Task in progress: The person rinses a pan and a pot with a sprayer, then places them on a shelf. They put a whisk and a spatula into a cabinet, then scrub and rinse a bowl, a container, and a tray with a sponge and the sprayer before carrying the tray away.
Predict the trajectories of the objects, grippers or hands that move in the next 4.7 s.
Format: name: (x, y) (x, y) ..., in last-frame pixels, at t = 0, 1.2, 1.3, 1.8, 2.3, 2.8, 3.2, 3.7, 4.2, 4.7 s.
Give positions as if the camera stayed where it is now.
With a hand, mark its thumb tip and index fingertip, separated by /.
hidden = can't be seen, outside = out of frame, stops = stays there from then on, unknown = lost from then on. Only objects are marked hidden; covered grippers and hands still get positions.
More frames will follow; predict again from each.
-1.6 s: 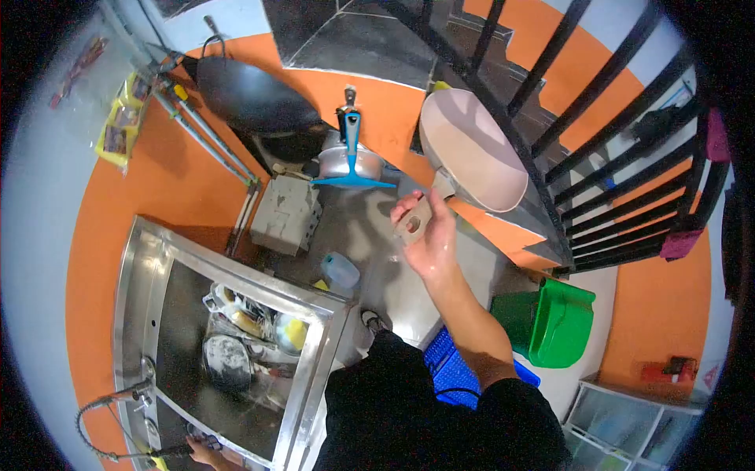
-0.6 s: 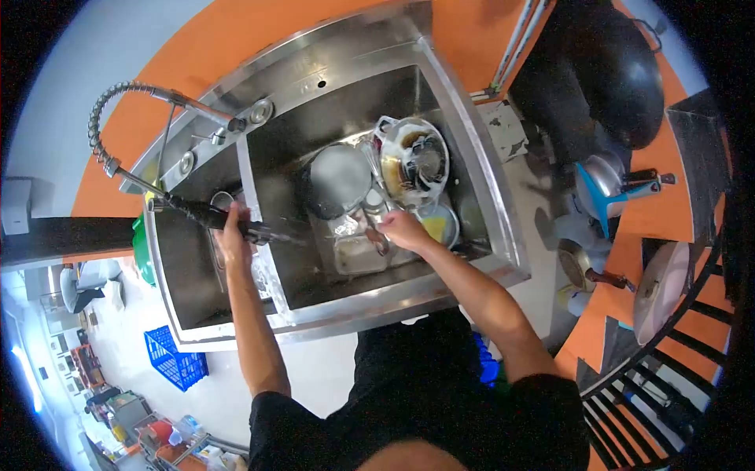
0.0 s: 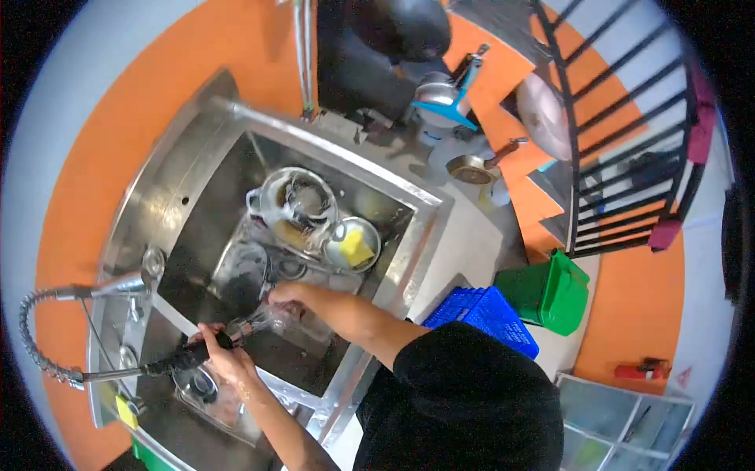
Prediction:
black faucet sprayer head: (201, 351) (232, 369) (229, 367) (215, 359) (189, 340) (198, 332) (217, 363) (190, 353) (213, 374) (206, 356)
dark square pan with brown handle: (243, 278) (257, 292) (259, 292) (262, 308) (267, 336) (267, 335) (243, 321) (250, 312) (246, 287) (245, 303)
left hand: (203, 321)/(207, 325) (227, 344)/(226, 352) (224, 344)/(224, 351) (223, 334)/(223, 341) (181, 316)/(187, 321) (195, 306)/(202, 314) (220, 340)/(218, 348) (197, 328)/(200, 334) (220, 350)/(220, 361) (209, 333)/(209, 340)
right hand: (273, 306)/(279, 309) (276, 322)/(277, 329) (277, 322)/(278, 329) (301, 325)/(308, 340) (318, 351)/(330, 353) (315, 345)/(326, 352) (266, 328)/(276, 335) (295, 342)/(297, 333) (262, 326)/(259, 313) (274, 330)/(277, 344)

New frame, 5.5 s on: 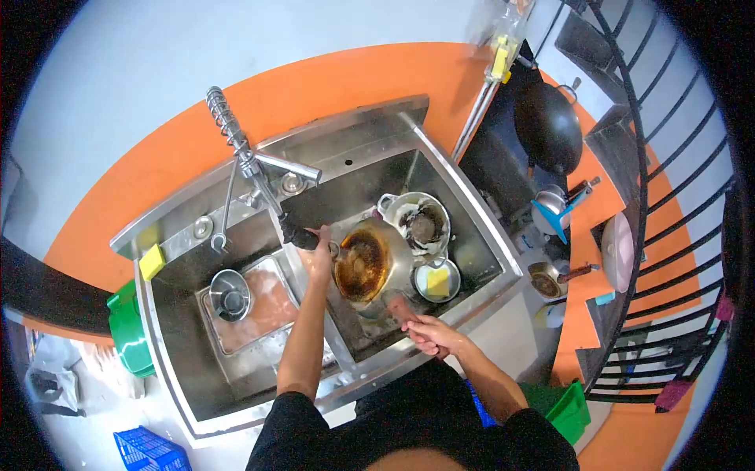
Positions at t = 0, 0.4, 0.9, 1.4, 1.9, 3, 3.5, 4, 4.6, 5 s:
black faucet sprayer head: (308, 240) (311, 256) (317, 231) (335, 274) (299, 247) (319, 241) (308, 234) (302, 235) stops
dark square pan with brown handle: (370, 266) (379, 252) (382, 271) (377, 252) (369, 266) (379, 256) (378, 272) (392, 251) (409, 230) (560, 236)
left hand: (325, 224)/(321, 233) (325, 237)/(320, 246) (333, 211)/(326, 218) (350, 256)/(344, 261) (313, 227)/(308, 235) (335, 224)/(333, 230) (327, 219)/(320, 222) (365, 255)/(353, 248) (384, 265)/(389, 258) (350, 246)/(351, 243)
right hand: (411, 321)/(406, 328) (431, 299)/(419, 309) (442, 318)/(429, 335) (382, 291)/(384, 301) (412, 320)/(409, 310) (434, 322)/(433, 298) (431, 333)/(429, 318) (461, 337)/(457, 304) (459, 275)/(472, 260) (592, 286)/(609, 273)

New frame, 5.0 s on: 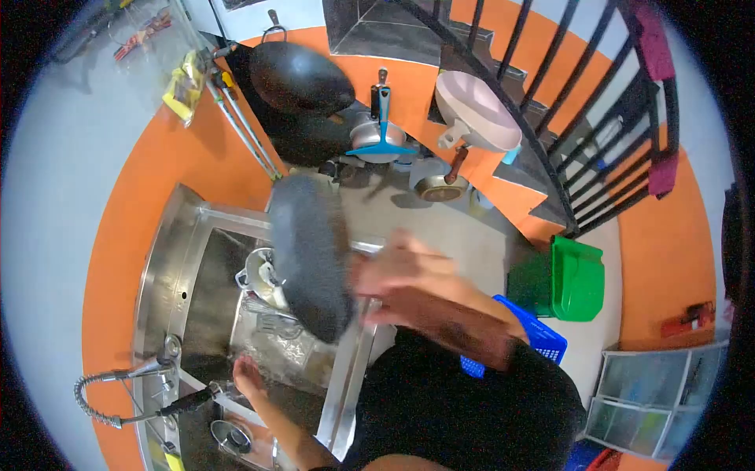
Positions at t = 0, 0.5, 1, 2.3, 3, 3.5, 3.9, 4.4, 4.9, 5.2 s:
black faucet sprayer head: (191, 400) (191, 400) (191, 400) (191, 400) (207, 404) (205, 420) (213, 409) (215, 401) (216, 402) (221, 399)
dark square pan with brown handle: (310, 256) (482, 229) (433, 197) stops
scorched two-handled metal pot: (265, 277) (265, 277) (265, 277) (265, 277) (243, 350) (264, 378) (271, 375) (265, 372) (267, 373) (260, 363)
left hand: (235, 360)/(236, 353) (258, 370)/(259, 365) (247, 400)/(247, 397) (192, 408)/(184, 422) (184, 403)/(194, 405) (191, 411)/(201, 411) (195, 401)/(203, 401) (204, 391)/(210, 391) (201, 392)/(208, 395) (199, 392)/(205, 398)
right hand: (369, 317)/(372, 292) (486, 200)/(495, 194) (441, 168)/(449, 170) (297, 293)/(304, 272) (242, 336)/(240, 328) (264, 381)/(252, 376) (281, 379)/(275, 372) (279, 381)/(274, 372) (281, 379)/(270, 371) (262, 354)/(257, 336)

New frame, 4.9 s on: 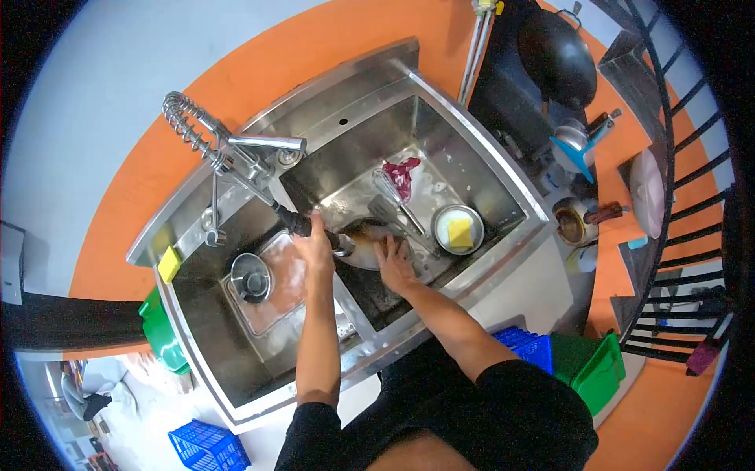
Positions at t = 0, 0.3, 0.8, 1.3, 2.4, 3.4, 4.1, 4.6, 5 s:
black faucet sprayer head: (313, 231) (332, 231) (359, 214) (336, 217) (342, 225) (322, 219) (291, 209) stops
scorched two-handled metal pot: (368, 245) (375, 231) (395, 242) (398, 229) (375, 232) (402, 242) (412, 226) (424, 188) (443, 153)
left hand: (316, 208)/(317, 217) (324, 205)/(323, 215) (352, 189)/(349, 198) (343, 194)/(343, 202) (340, 200)/(339, 208) (317, 196)/(316, 202) (386, 227)/(373, 230) (386, 207)/(382, 206) (468, 206)/(456, 188)
right hand: (383, 258)/(378, 244) (395, 223)/(400, 205) (425, 229)/(424, 238) (431, 231)/(430, 226) (403, 239)/(398, 230) (451, 241)/(447, 237) (453, 237)/(451, 216) (474, 214)/(478, 179) (489, 186)/(488, 164)

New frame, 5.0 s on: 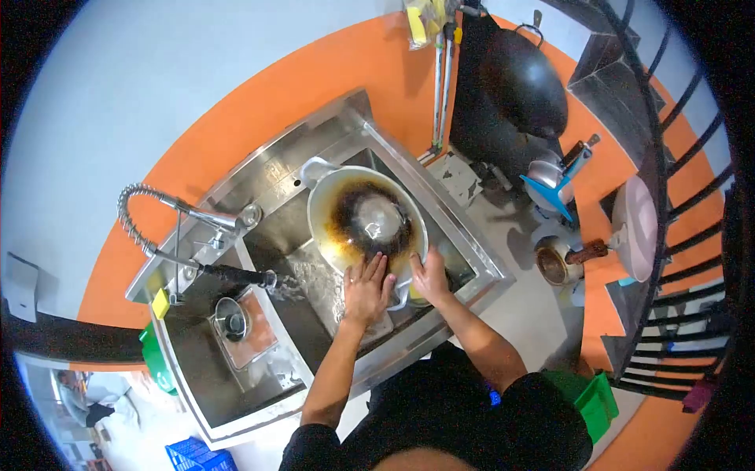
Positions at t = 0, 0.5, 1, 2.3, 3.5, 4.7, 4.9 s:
black faucet sprayer head: (239, 276) (239, 276) (239, 276) (239, 276) (255, 292) (248, 285) (251, 286)
scorched two-handled metal pot: (367, 223) (369, 190) (469, 120) (477, 88) (327, 266) (494, 84) (520, 78)
left hand: (391, 276)/(382, 256) (409, 202)/(401, 196) (424, 129)/(415, 123) (243, 270)/(207, 288) (229, 274)/(240, 277) (234, 265)/(245, 270) (233, 266)/(245, 270)
right hand: (415, 254)/(415, 229) (419, 249)/(425, 205) (545, 137)/(535, 124) (536, 110)/(518, 104) (332, 256)/(333, 262) (555, 110)/(537, 101) (567, 101)/(555, 93)

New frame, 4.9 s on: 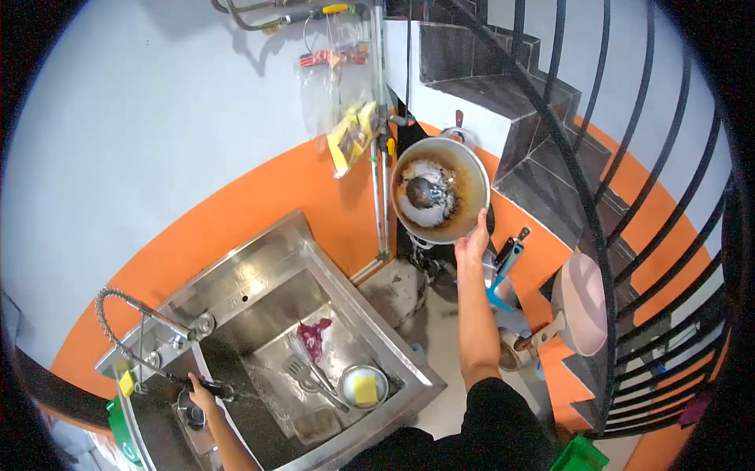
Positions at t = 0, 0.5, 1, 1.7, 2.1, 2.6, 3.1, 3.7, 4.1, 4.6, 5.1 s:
metal whisk: (308, 361) (308, 361) (308, 361) (269, 375) (275, 388) (264, 389) (268, 391) (296, 375) (287, 367) (271, 365) (249, 355)
gray slotted spatula: (304, 378) (304, 378) (304, 378) (304, 378) (304, 378) (304, 378) (304, 378) (304, 378) (288, 381) (265, 377) (238, 355)
left hand: (188, 369)/(198, 373) (190, 370)/(199, 375) (199, 369)/(207, 372) (188, 372)/(189, 376) (187, 375)/(189, 381) (198, 380)/(198, 385) (203, 374)/(204, 377) (199, 366)/(199, 369) (193, 369)/(194, 373) (186, 361)/(187, 365) (195, 370)/(193, 373)
right hand: (484, 207)/(474, 199) (486, 208)/(481, 207) (302, 374)/(307, 367) (264, 388)/(272, 384) (277, 397)/(282, 390) (257, 391)/(265, 387) (261, 389)/(268, 396) (301, 383)/(306, 380) (289, 379)/(292, 372) (266, 381)/(270, 383) (241, 369)/(239, 361)

